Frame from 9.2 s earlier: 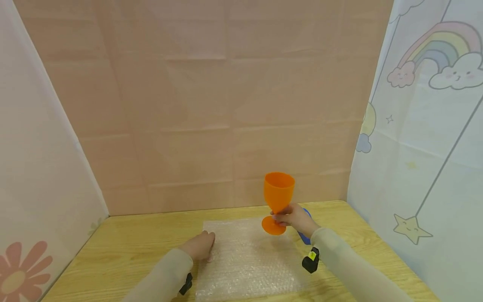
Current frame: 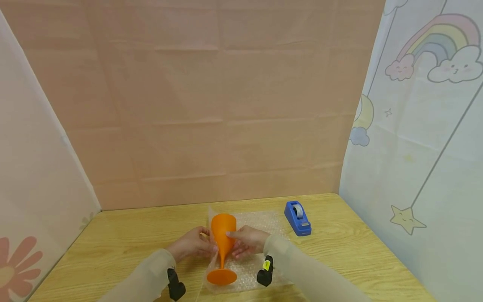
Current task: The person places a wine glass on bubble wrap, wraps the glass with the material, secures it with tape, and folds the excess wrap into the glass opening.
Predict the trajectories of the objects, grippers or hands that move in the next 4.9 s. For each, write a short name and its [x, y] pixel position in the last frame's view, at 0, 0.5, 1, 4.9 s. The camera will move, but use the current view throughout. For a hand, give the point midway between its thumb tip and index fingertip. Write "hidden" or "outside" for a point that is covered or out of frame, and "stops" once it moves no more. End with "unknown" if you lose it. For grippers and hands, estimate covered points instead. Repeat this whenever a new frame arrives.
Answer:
orange plastic wine glass: [223, 242] [227, 241] [229, 241] [234, 241]
right hand: [230, 242] [236, 239] [241, 233] [245, 234]

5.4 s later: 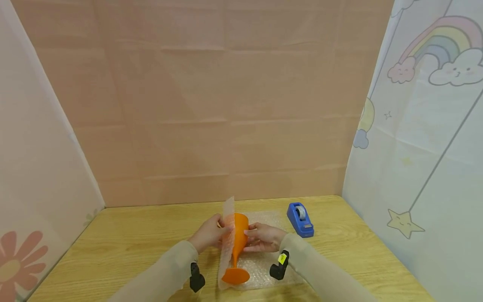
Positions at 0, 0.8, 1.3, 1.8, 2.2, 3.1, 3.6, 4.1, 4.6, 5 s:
right hand: [247, 235] [238, 238] [239, 239] [239, 239] [239, 239] [238, 241] [239, 241] [246, 236] stops

